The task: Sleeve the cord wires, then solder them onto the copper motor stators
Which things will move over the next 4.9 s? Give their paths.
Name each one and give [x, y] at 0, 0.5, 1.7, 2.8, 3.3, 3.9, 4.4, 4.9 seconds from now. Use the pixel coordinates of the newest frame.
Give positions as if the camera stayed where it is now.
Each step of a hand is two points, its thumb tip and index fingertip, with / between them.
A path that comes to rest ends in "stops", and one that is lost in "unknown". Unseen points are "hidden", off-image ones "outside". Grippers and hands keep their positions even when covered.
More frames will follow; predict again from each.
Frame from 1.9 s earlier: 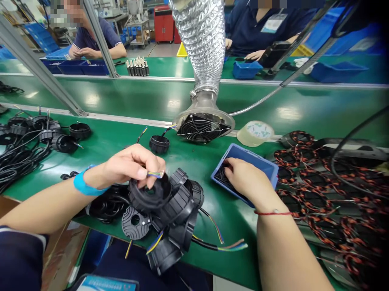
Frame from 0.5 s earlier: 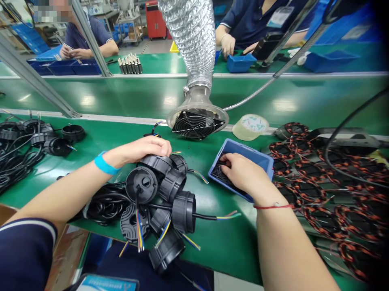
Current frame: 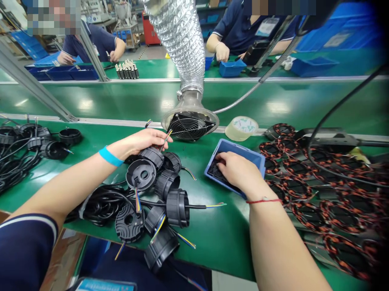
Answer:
black round housing with cord: [153, 157] [157, 163] [170, 175] stops
small black wire sleeves: hidden hidden [205, 155] [195, 154] [195, 152] [190, 154] stops
left hand: [166, 146]/[170, 143] [172, 151]/[177, 152] [187, 159]/[185, 163] [187, 157]/[182, 162] stops
right hand: [220, 162]/[215, 160] [216, 167]/[215, 167] [204, 150]/[209, 153] [196, 155]/[195, 156] [194, 151]/[196, 152] [192, 156]/[190, 155] stops

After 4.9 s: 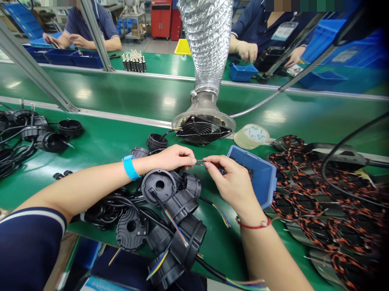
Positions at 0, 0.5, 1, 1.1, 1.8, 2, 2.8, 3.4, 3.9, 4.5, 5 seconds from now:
black round housing with cord: [177, 177] [177, 177] [176, 176] [176, 177] [151, 151] [144, 143] stops
small black wire sleeves: hidden hidden hidden hidden hidden hidden hidden hidden [237, 160] [228, 156] [230, 153]
left hand: [197, 163]/[191, 167] [198, 165]/[191, 168] [186, 168]/[184, 172] [187, 171]/[186, 173] [153, 133]/[151, 131] [178, 149]/[180, 147] [185, 153]/[183, 154] [183, 160]/[180, 158] [232, 157]/[241, 150] [224, 154]/[221, 159] [230, 151]/[225, 155]
right hand: [206, 163]/[201, 163] [203, 162]/[202, 165] [202, 164]/[201, 165] [198, 166]/[197, 168] [232, 160]/[232, 157] [232, 161]/[230, 161] [229, 166]/[224, 168] [232, 168]/[224, 168] [238, 163]/[234, 164] [227, 160]/[225, 160] [233, 155]/[231, 152]

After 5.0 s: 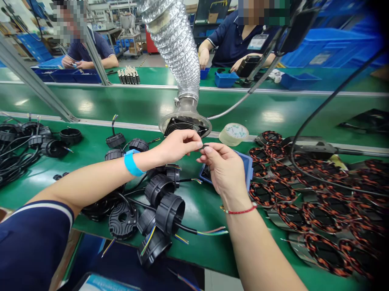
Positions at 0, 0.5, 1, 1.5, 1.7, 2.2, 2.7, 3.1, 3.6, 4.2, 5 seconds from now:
black round housing with cord: hidden [154, 174] [151, 165] [150, 165] [150, 165] [149, 163] [147, 164] stops
small black wire sleeves: [203, 147] [180, 160] [166, 142] [166, 144] [165, 144] [164, 147] [166, 144] [164, 149] stops
left hand: [203, 146]/[199, 149] [165, 168]/[166, 170] [161, 151]/[159, 153] [161, 151]/[159, 153] [161, 152]/[159, 154] [161, 150]/[159, 153] [160, 152]/[158, 155] [160, 151]/[159, 153] [159, 154]/[158, 156] stops
right hand: [204, 147]/[205, 146] [184, 156]/[186, 158] [165, 139]/[171, 141] [164, 143]/[170, 145] [164, 142]/[169, 145] [161, 148]/[166, 151] [167, 140]/[171, 143] [162, 148]/[166, 149] [164, 141]/[170, 145] [165, 141]/[170, 146] [165, 146]/[169, 151]

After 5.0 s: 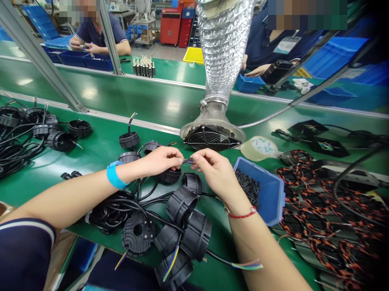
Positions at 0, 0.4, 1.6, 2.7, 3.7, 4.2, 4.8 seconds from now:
black round housing with cord: [169, 175] [166, 175] [155, 162] stops
black round housing with cord: [191, 184] [191, 184] [192, 185] [168, 181] [170, 183] stops
small black wire sleeves: hidden hidden hidden [238, 173] [212, 171] [209, 171] [205, 170]
left hand: [183, 163]/[182, 166] [178, 166]/[177, 171] [187, 178]/[203, 174] [189, 171]/[191, 170] [193, 168]/[191, 172] stops
right hand: [192, 156]/[193, 162] [192, 163]/[192, 164] [228, 185]/[227, 179] [241, 174]/[234, 174] [216, 172]/[213, 170] [214, 171]/[211, 170] [207, 170]/[205, 168]

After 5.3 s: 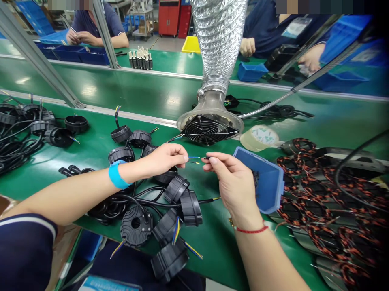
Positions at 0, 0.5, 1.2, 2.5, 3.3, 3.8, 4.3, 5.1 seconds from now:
black round housing with cord: [166, 174] [167, 174] [166, 173] [164, 177] [149, 154] stops
black round housing with cord: [176, 188] [176, 188] [176, 188] [176, 188] [171, 185] hidden hidden [168, 168]
black round housing with cord: [191, 208] [191, 208] [191, 208] [191, 208] [186, 188] [187, 194] stops
small black wire sleeves: [205, 158] [202, 159] [201, 161] [187, 166] hidden hidden hidden hidden
left hand: [188, 160]/[186, 162] [189, 161]/[186, 163] [189, 162]/[186, 163] [183, 169]/[186, 172] [175, 174]/[187, 177] [170, 192]/[160, 180] [171, 162]/[170, 163] [177, 163]/[180, 164]
right hand: [210, 157]/[207, 154] [206, 160]/[202, 157] [207, 158]/[203, 157] [186, 166]/[185, 166] [230, 170]/[230, 162] [233, 164]/[229, 165] [236, 163]/[234, 158] [194, 189]/[191, 189]

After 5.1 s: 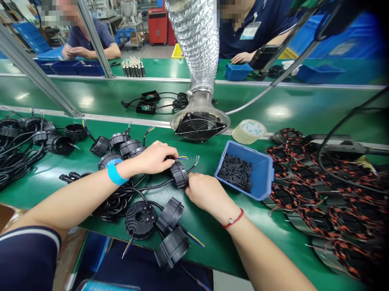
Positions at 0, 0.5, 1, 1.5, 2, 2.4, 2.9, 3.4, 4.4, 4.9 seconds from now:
black round housing with cord: [164, 166] [167, 173] [168, 173] [168, 173] [168, 173] [168, 172] [168, 178] [168, 177] stops
small black wire sleeves: hidden hidden hidden hidden [227, 157] [231, 153] [200, 160] [201, 157] [195, 160] [196, 162]
left hand: [173, 161]/[176, 162] [184, 167]/[186, 170] [183, 166]/[184, 168] [183, 165]/[184, 168] [183, 165]/[186, 166] [185, 159]/[188, 162] [190, 167]/[193, 171] [188, 162]/[192, 166] [189, 164]/[182, 168] [188, 165]/[181, 169]
right hand: [191, 184]/[189, 185] [235, 177]/[230, 172] [229, 164]/[228, 163] [225, 162]/[224, 162] [229, 159]/[226, 161] [230, 152]/[232, 155] [204, 158]/[203, 157] [207, 159]/[203, 160] [200, 160]/[193, 162] [199, 162]/[194, 163]

